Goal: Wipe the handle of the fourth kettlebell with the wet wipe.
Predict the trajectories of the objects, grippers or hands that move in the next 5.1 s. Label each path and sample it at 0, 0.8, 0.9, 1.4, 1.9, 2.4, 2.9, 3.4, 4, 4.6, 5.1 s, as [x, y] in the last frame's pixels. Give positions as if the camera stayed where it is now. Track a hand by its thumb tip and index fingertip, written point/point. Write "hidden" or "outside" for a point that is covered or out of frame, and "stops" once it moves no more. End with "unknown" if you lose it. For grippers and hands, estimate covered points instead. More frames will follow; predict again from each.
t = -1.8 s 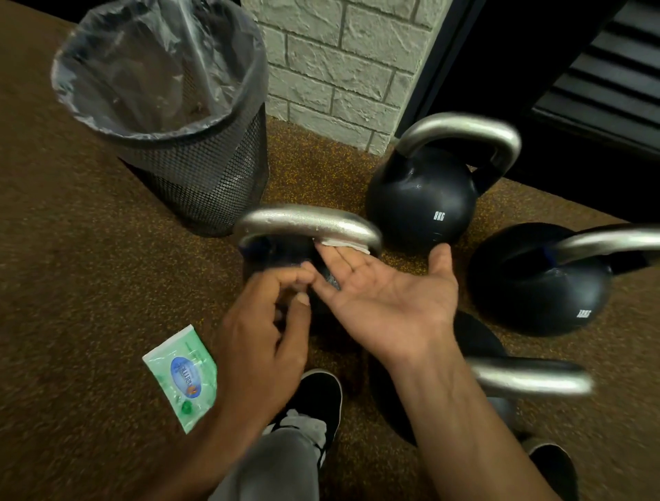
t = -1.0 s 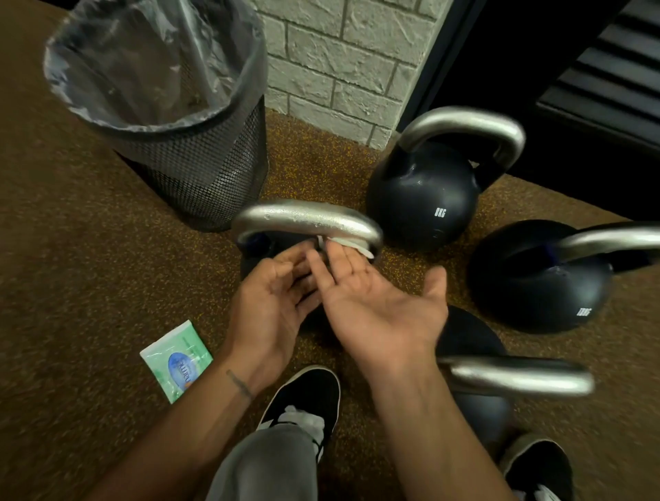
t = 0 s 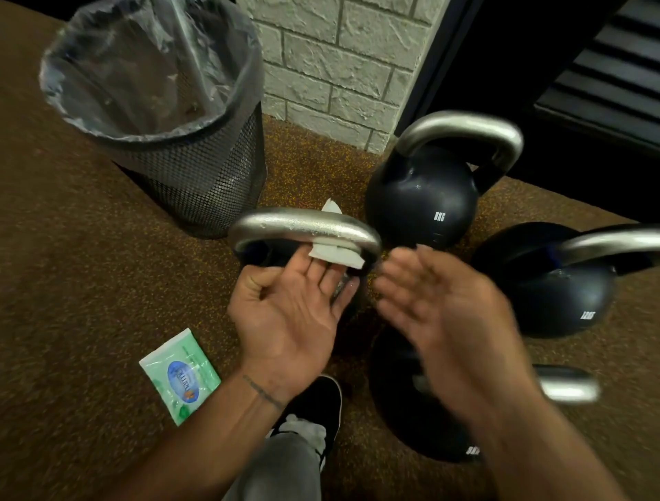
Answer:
white wet wipe: [335, 251] [332, 206] [326, 206] [324, 251] [326, 248] [333, 201] [322, 246] [331, 247] [325, 230] [326, 227] [323, 223]
left hand: [280, 264]/[330, 226] [297, 255]/[328, 217] [295, 266]/[327, 223] [255, 243]/[324, 222] [259, 222]/[328, 213] [262, 216]/[317, 208] [246, 244]/[319, 255] [256, 251]/[321, 227] [247, 238]/[319, 239] [272, 275]/[273, 232] [302, 272]/[279, 213]
right hand: [411, 249]/[386, 246] [392, 286]/[375, 232] [385, 297]/[371, 233] [346, 307]/[372, 216] [334, 324]/[378, 212] [330, 324]/[376, 215] [333, 310]/[377, 214] [345, 310]/[375, 211] [344, 286]/[314, 245] [322, 241]/[308, 207] [317, 185]/[300, 201]

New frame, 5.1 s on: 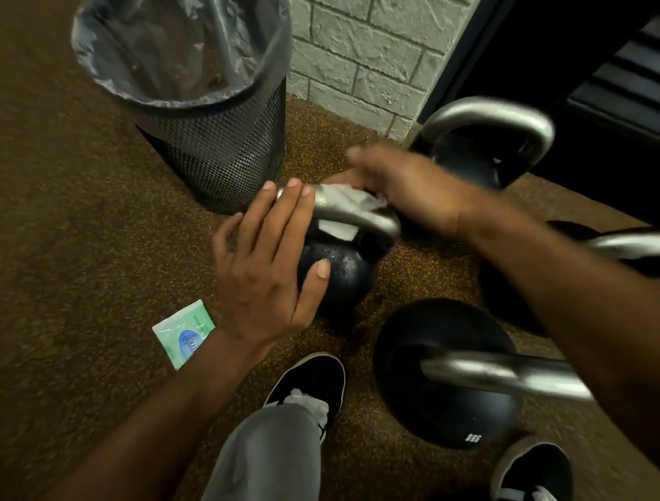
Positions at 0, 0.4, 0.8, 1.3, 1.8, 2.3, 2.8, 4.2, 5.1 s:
white wet wipe: [343, 201] [350, 183] [339, 187] [342, 191] [357, 195] [362, 196] [334, 211] [331, 179] [318, 194]
left hand: [321, 248]/[301, 187] [320, 250]/[297, 189] [329, 255]/[297, 189] [329, 254]/[299, 190] [330, 255]/[298, 190] [330, 256]/[299, 190] [328, 256]/[297, 190] [307, 250]/[290, 191] [247, 196]/[352, 199]
right hand: [341, 162]/[321, 178] [341, 271]/[336, 201] [328, 263]/[337, 188] [330, 265]/[340, 186] [342, 273]/[351, 196] [345, 277]/[353, 202] [324, 183]/[317, 186] [300, 270]/[314, 190] [323, 229]/[335, 160]

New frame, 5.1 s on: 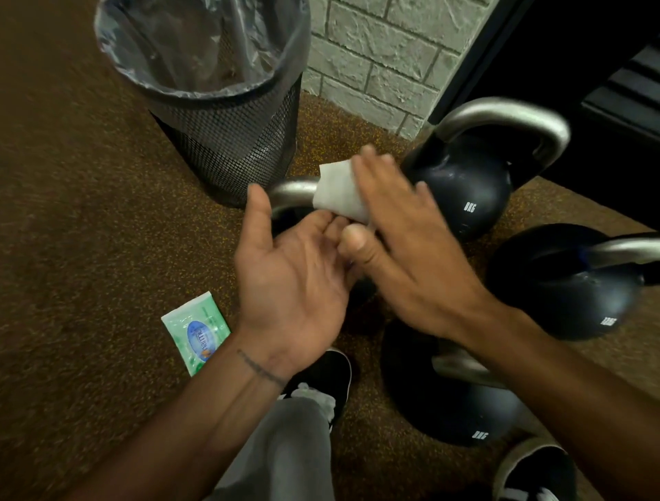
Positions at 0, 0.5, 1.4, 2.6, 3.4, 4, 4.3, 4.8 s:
white wet wipe: [339, 189] [335, 209] [311, 221] [336, 220] [324, 196] [317, 181] [303, 167] [325, 214]
left hand: [269, 188]/[371, 195] [288, 198]/[340, 183] [257, 216]/[322, 192] [340, 251]/[310, 203] [343, 167]/[344, 156] [374, 266]/[355, 190] [383, 218]/[358, 167] [381, 78]/[382, 202]
right hand: [348, 223]/[356, 156] [383, 251]/[401, 187] [357, 271]/[384, 178] [355, 280]/[385, 181] [358, 279]/[388, 180] [359, 277]/[392, 182] [364, 277]/[392, 182] [358, 274]/[391, 178]

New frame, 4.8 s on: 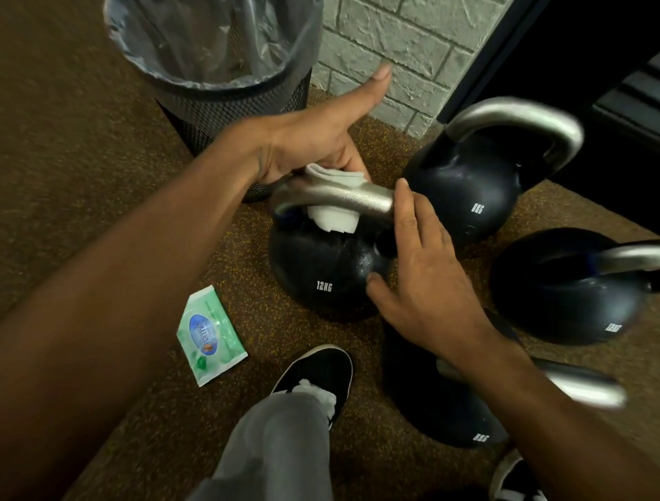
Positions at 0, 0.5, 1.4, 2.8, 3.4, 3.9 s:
white wet wipe: [334, 212] [311, 164] [290, 190] [263, 203] [267, 199] [285, 187]
left hand: [397, 74]/[392, 201] [371, 242]/[360, 168] [295, 244]/[276, 189] [275, 237]/[245, 187] [247, 237]/[237, 192] [291, 239]/[279, 189]
right hand: [364, 273]/[402, 176] [368, 273]/[399, 182] [298, 230]/[307, 168] [262, 218]/[283, 199] [268, 215]/[279, 184] [301, 177]/[285, 114]

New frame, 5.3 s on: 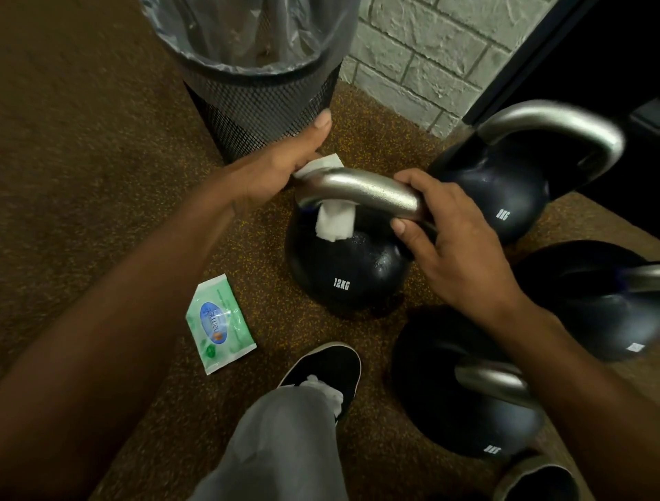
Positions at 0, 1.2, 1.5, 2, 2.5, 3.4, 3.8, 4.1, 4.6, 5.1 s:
white wet wipe: [333, 213] [308, 162] [332, 203] [324, 197] [327, 199] [352, 152] [332, 224] [333, 169] [341, 158] [333, 169]
left hand: [322, 116]/[345, 179] [348, 160]/[329, 167] [279, 173]/[352, 190] [252, 181]/[348, 192] [247, 194]/[344, 193] [317, 160]/[334, 140] [360, 108]/[351, 194] [307, 108]/[339, 167] [347, 224]/[325, 159] [316, 101]/[363, 166]

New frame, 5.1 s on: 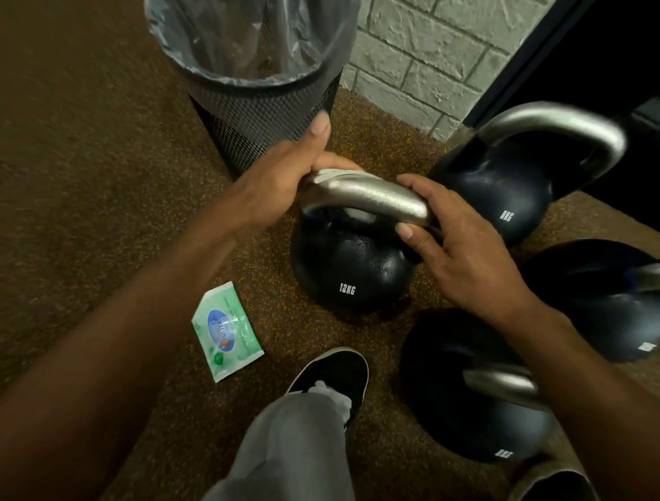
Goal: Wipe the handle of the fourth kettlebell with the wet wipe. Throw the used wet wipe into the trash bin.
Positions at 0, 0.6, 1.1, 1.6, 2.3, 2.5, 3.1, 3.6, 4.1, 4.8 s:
white wet wipe: [336, 176] [372, 175] [435, 208] [415, 229] [421, 215] [391, 193] [397, 208] [298, 208] [430, 215] [512, 213]
left hand: [318, 109]/[365, 172] [388, 253]/[379, 191] [363, 240]/[347, 179] [384, 250]/[346, 179] [367, 246]/[347, 179] [311, 209]/[286, 151] [281, 203]/[263, 154] [248, 194]/[242, 155] [367, 223]/[360, 174] [492, 187]/[462, 160]
right hand: [402, 227]/[403, 176] [397, 224]/[381, 157] [441, 233]/[443, 186] [415, 141]/[385, 233] [391, 268]/[434, 207] [360, 258]/[394, 189] [397, 252]/[415, 190] [296, 231]/[312, 180] [410, 254]/[441, 196] [522, 222]/[508, 188]

